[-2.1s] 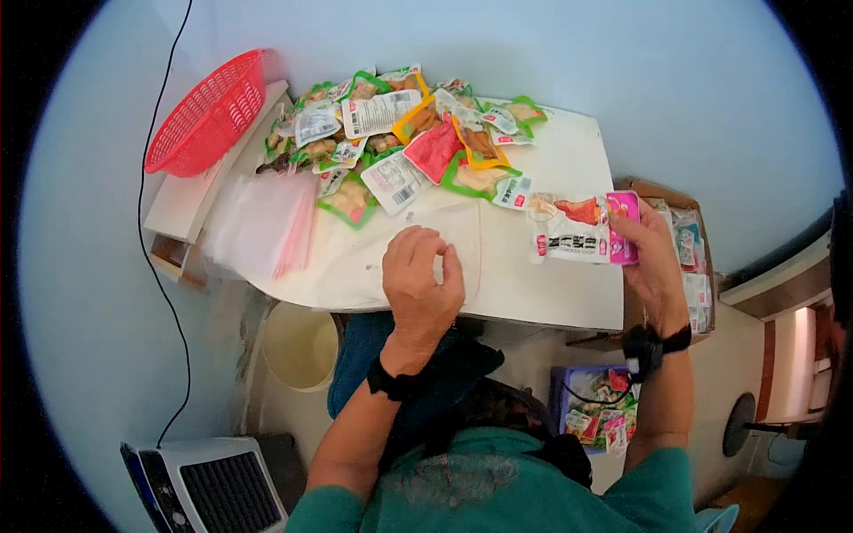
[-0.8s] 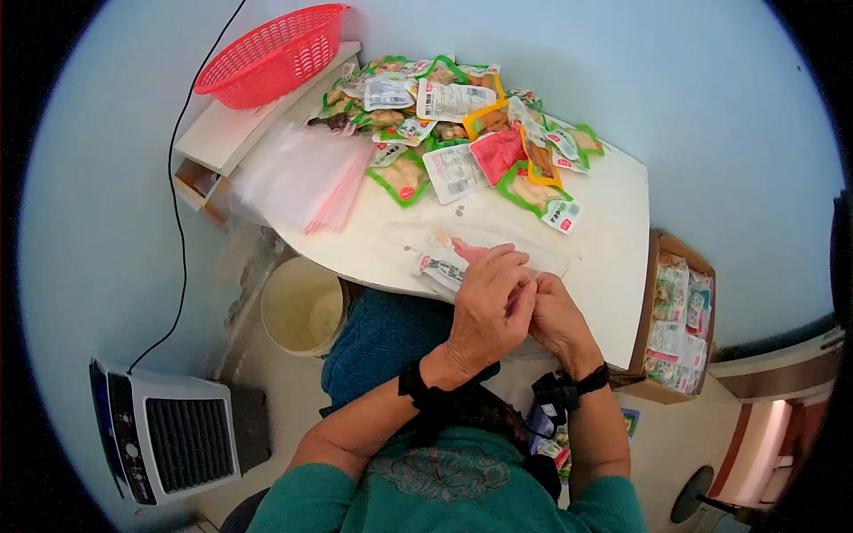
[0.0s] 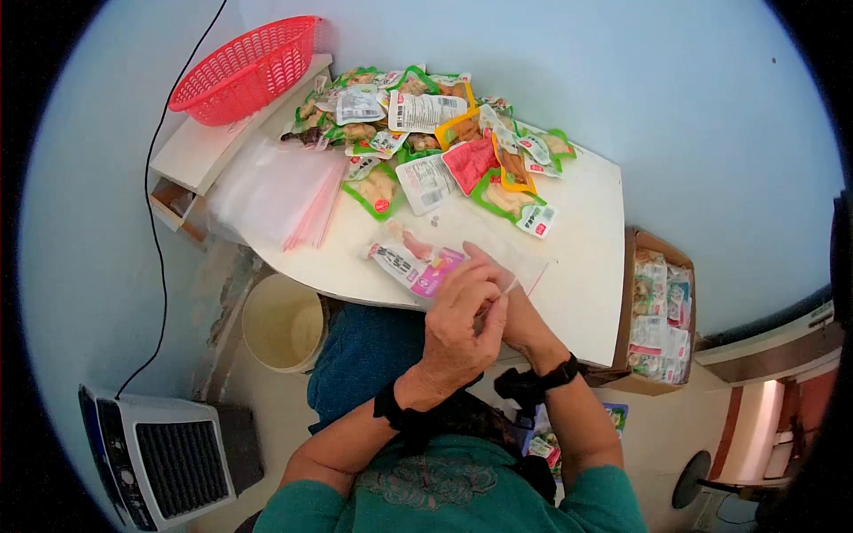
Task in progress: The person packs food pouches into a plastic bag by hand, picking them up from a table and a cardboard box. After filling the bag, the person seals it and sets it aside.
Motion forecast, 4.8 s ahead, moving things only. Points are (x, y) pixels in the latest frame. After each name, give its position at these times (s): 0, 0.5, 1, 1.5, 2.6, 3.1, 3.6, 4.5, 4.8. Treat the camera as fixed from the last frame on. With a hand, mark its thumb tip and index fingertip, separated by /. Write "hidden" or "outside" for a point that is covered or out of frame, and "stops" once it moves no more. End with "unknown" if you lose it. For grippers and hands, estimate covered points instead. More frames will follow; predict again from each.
green-edged pouch of pale food: (512, 204) (513, 204) (547, 249) (550, 254) (529, 303) (465, 244) (449, 228) stops
left hand: (500, 298)/(494, 294) (494, 301)/(492, 297) (493, 300)/(492, 296) (495, 303)/(495, 300) (511, 306)/(518, 290) (514, 304)/(518, 283) (511, 299)/(515, 281) (502, 298)/(506, 284) (499, 306)/(503, 291)
right hand: (464, 290)/(458, 262) (550, 234)/(549, 209) (575, 296)/(573, 281) (570, 275)/(589, 263) (568, 306)/(556, 290) (505, 265)/(489, 248) (484, 243)/(471, 244) (572, 220)/(561, 215) (547, 203)/(545, 192)

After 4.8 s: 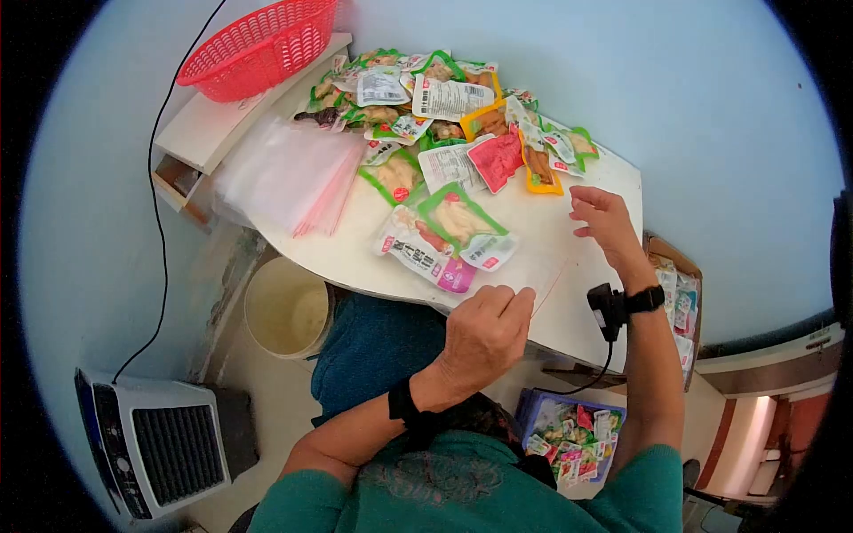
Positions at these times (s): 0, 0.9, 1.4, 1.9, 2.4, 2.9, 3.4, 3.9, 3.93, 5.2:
clear zip plastic bag: (469, 257) (469, 261) (474, 265) (473, 266) (475, 265) (471, 275) (463, 267) (459, 267) (458, 267) (464, 265)
pink and white food pouch: (424, 252) (424, 252) (424, 252) (424, 252) (424, 252) (424, 252) (397, 231) (393, 230) (392, 230) hidden
yellow-edged pouch of brown food: (534, 156) (553, 224) (558, 228) (597, 271) (600, 331) (528, 302) (441, 265) (434, 269) (433, 268) (418, 256)
left hand: (524, 309)/(530, 295) (503, 319)/(500, 321) (510, 321)/(505, 325) (514, 317)/(510, 316) (520, 312)/(521, 303) (527, 314)/(528, 303) (518, 316)/(519, 302) (514, 319)/(514, 308) (514, 320)/(514, 308) (506, 314)/(510, 308)
right hand: (573, 204)/(570, 192) (576, 262)/(570, 256) (556, 232)/(559, 186) (616, 256)/(622, 251) (635, 336)/(627, 313) (567, 324)/(550, 298) (504, 293)/(492, 288) (487, 293)/(474, 288) (485, 292)/(474, 288) (589, 270)/(575, 269)

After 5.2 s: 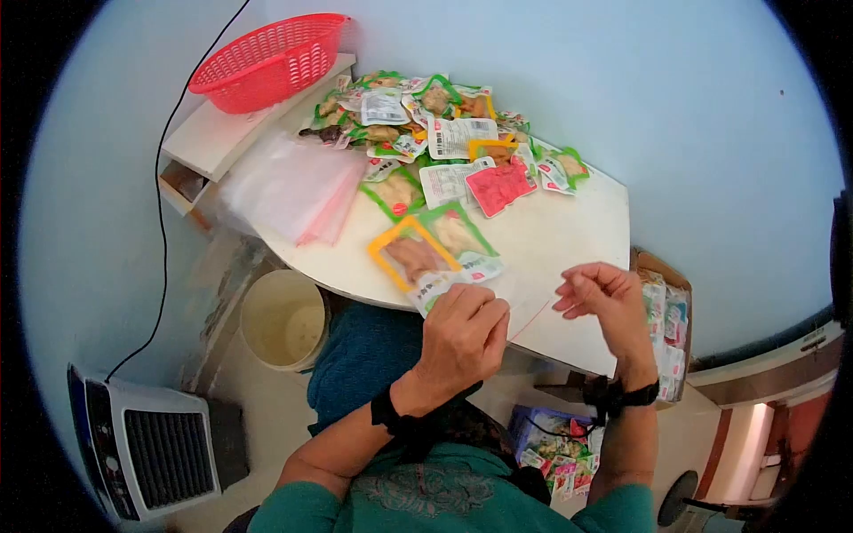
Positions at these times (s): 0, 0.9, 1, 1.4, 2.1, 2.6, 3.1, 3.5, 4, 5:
red food pouch: (501, 185) (492, 185) (493, 183) (524, 198) (531, 199) (543, 199) (539, 206) stops
left hand: (499, 317)/(502, 311) (483, 300)/(481, 293) (482, 299)/(480, 292) unknown
right hand: (575, 275)/(563, 276) (492, 204)/(482, 181) (491, 209)/(481, 185) (514, 227)/(506, 205) (512, 223)/(515, 213) (501, 222)/(505, 203) (485, 259)/(475, 223) (490, 263)/(479, 225) stops

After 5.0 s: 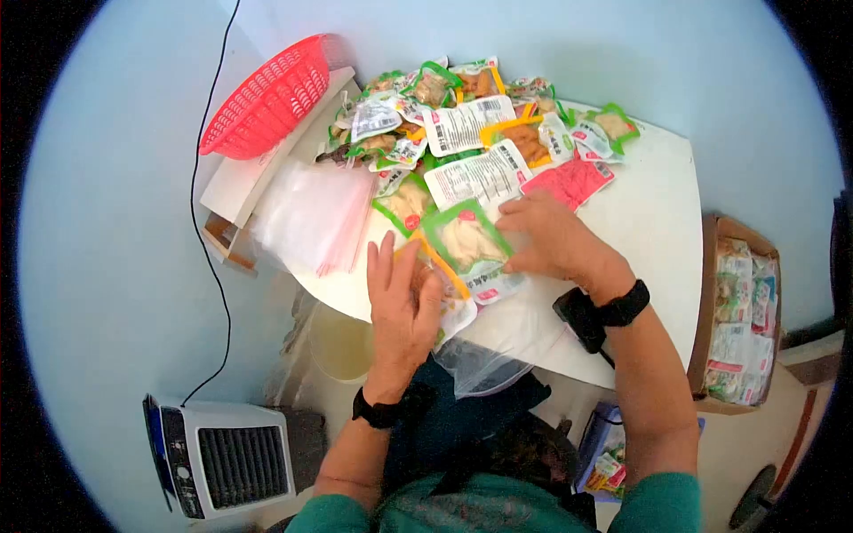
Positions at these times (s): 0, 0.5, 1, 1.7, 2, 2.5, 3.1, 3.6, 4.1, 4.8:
clear zip plastic bag: (477, 296) (483, 293) (468, 297) (460, 297) (465, 295) (473, 294) (475, 291) (455, 293) (467, 291) (471, 289)
yellow-edged pouch of brown food: (439, 284) (450, 298) (458, 299) (458, 299) (458, 299) (458, 299) (458, 299) (424, 288) (435, 289) (432, 291)
yellow-edged pouch of brown food: (529, 141) (529, 141) (529, 141) (514, 141) (510, 162) (525, 177) (551, 177) stops
left hand: (432, 279)/(415, 244) (458, 280)/(437, 237) (453, 282)/(429, 240) (449, 282)/(425, 239) (450, 283)/(425, 241) (453, 282)/(428, 240) (452, 281)/(428, 239) (385, 265)/(373, 233) (407, 266)/(400, 238) (414, 265)/(405, 237)
right hand: (516, 270)/(503, 231) (516, 264)/(504, 229) (507, 222)/(507, 196) (508, 163)/(506, 133) (518, 184)/(514, 160) (528, 196)/(517, 170) (550, 152)/(545, 141) (551, 168)/(541, 144) (557, 142)/(549, 127) (537, 110)/(543, 110)

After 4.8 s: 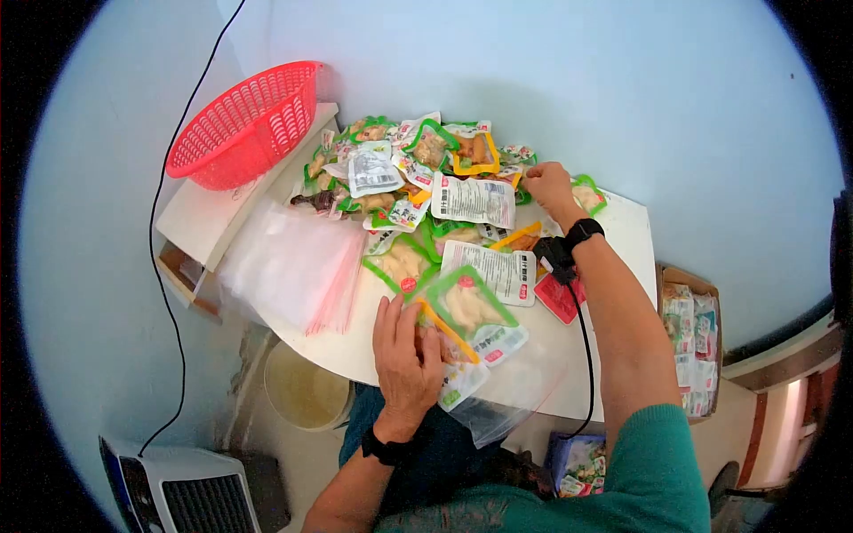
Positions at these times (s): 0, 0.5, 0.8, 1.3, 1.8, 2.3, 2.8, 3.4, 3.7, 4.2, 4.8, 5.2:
clear zip plastic bag: (482, 353) (482, 353) (484, 353) (487, 356) (488, 361) (496, 374) (489, 365) (491, 375) (493, 375) (488, 371) (480, 358) (477, 359)
green-edged pouch of pale food: (476, 313) (476, 313) (476, 313) (476, 313) (476, 313) (476, 313) (476, 313) (480, 316) (482, 316) (468, 292) (453, 283) (441, 283)
red food pouch: (561, 294) (561, 294) (561, 294) (573, 306) (590, 327) (628, 340) (613, 406) (554, 441) (545, 430) (497, 362) (484, 321) (478, 327)
left hand: (426, 332)/(416, 305) (429, 331)/(415, 304) (428, 331)/(414, 304) (426, 333)/(412, 306) (422, 333)/(410, 309) (463, 382)/(454, 352) (501, 418)/(503, 404) (510, 407)/(509, 393) (511, 410)/(511, 397) (521, 421)/(525, 406) (524, 424)/(526, 406) (525, 438)/(527, 416)
right hand: (523, 180)/(527, 179) (527, 180)/(529, 182) (575, 217)/(579, 220) (600, 316)/(597, 278) (606, 352)/(607, 321) (645, 346)/(640, 339) (649, 396)/(638, 393) (577, 462)/(566, 426) (573, 452)/(558, 415) (530, 382)/(515, 355) (510, 345)/(517, 321) (515, 359)/(519, 342)

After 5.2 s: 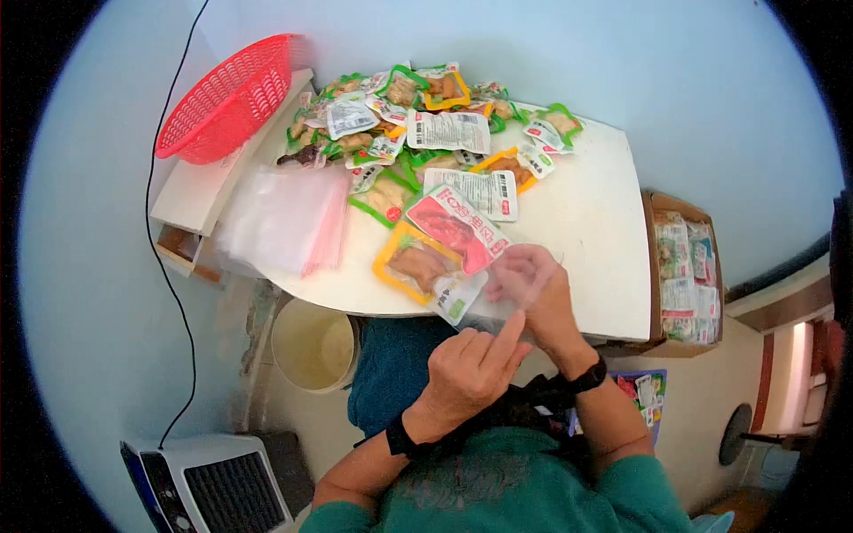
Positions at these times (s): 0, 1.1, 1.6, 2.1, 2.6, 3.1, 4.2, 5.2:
clear zip plastic bag: (461, 264) (483, 286) (438, 450) (404, 449) (392, 441) (399, 440) (408, 489) (432, 463)
red food pouch: (457, 229) (487, 255) (474, 458) (425, 442) (421, 442) (429, 442) hidden hidden
left hand: (522, 345)/(519, 318) (481, 381)/(485, 368) (314, 446)/(302, 453) (331, 448)/(327, 443) (324, 436)/(318, 414) (363, 444)/(340, 418) (387, 491)/(376, 485) (385, 457)/(376, 455)
right hand: (501, 266)/(505, 252) (564, 281)/(560, 276) (557, 386)/(567, 375) (462, 395)/(459, 393) (460, 383)/(459, 380) (457, 400)/(458, 397) (453, 469)/(446, 467) (440, 464)/(433, 445)

